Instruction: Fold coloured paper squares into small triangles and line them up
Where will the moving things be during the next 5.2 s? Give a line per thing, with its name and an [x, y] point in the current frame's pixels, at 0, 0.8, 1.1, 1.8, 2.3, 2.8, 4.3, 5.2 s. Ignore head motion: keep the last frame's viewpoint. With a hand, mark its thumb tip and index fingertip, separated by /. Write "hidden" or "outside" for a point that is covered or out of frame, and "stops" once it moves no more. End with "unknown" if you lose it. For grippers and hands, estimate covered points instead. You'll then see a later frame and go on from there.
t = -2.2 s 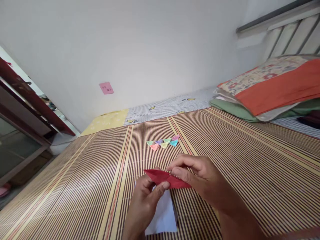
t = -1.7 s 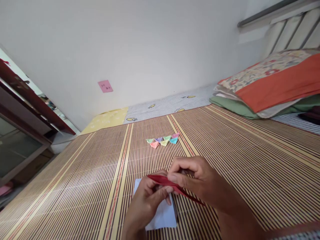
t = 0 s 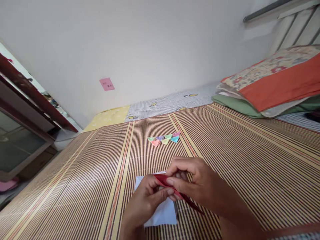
red folded origami paper: [171, 185] [168, 168] [168, 170] [164, 170] [165, 177] [168, 179] [149, 162] [147, 164]
left hand: [176, 189]/[182, 194] [162, 172]/[162, 172] [161, 171]/[162, 175] [156, 161]/[166, 164] [155, 163]/[155, 166] [160, 160]/[162, 162] [141, 160]/[146, 150] [145, 160]/[135, 151]
right hand: [167, 181]/[168, 188] [167, 168]/[170, 172] [164, 170]/[168, 173] [168, 161]/[161, 165] [163, 168]/[150, 165] [166, 171]/[155, 170] [151, 179]/[151, 186] [159, 159]/[162, 161]

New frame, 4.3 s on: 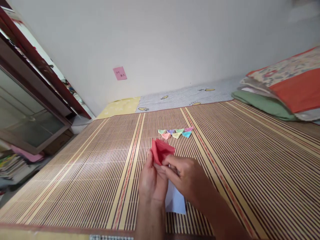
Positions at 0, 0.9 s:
left hand: [153, 150]/[159, 140] [159, 149]/[150, 139]
right hand: [163, 168]/[163, 174] [174, 149]/[177, 152]

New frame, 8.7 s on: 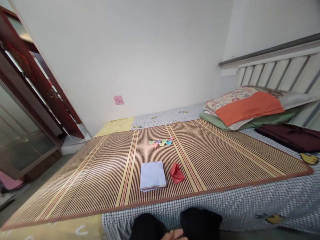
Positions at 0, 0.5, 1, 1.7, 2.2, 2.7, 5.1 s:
red folded origami paper: [177, 173] [177, 173] [177, 173] [170, 156] [156, 153] [155, 154] [168, 151]

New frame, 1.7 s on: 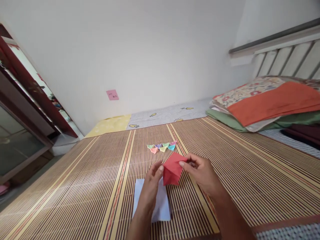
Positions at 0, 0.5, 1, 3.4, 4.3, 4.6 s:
red folded origami paper: [173, 168] [154, 165] [153, 165] [171, 162] [168, 168] [166, 168]
left hand: [162, 166]/[164, 162] [147, 159]/[151, 158] [146, 159]/[146, 151] [152, 179]/[149, 178] [159, 164]/[159, 169] unknown
right hand: [180, 161]/[181, 165] [158, 160]/[162, 168] [155, 163]/[155, 160] [170, 149]/[171, 155] [161, 160]/[158, 150] [117, 189]/[118, 178]

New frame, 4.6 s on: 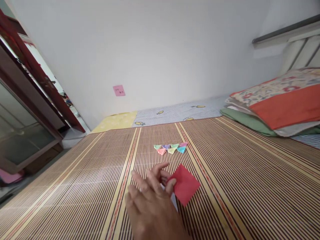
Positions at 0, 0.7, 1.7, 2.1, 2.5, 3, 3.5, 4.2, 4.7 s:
red folded origami paper: [176, 175] [171, 176] [171, 183] [177, 185] [165, 175] [161, 174] [164, 175] [173, 169] [169, 174]
right hand: [118, 201]/[120, 185] [179, 162]/[176, 156] [171, 166]/[169, 172] [173, 165]/[175, 175] [173, 166]/[173, 174] [171, 169]/[173, 176] [171, 169]/[174, 175] [175, 163]/[176, 169] [174, 167]/[176, 175]

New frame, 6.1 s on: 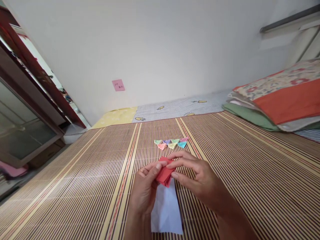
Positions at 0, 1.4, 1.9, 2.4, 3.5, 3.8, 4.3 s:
red folded origami paper: [165, 171] [169, 178] [174, 185] [175, 186] [177, 184] [176, 181] [177, 189]
left hand: [163, 164]/[165, 161] [170, 170]/[171, 177] [178, 180]/[174, 191] [178, 181]/[175, 193] [176, 173]/[167, 182] [176, 174]/[169, 173] [181, 183]/[175, 187]
right hand: [172, 173]/[165, 171] [175, 165]/[178, 173] [177, 172]/[181, 177] [177, 173]/[181, 179] [178, 167]/[182, 167] [179, 166]/[182, 158] [176, 172]/[176, 163]

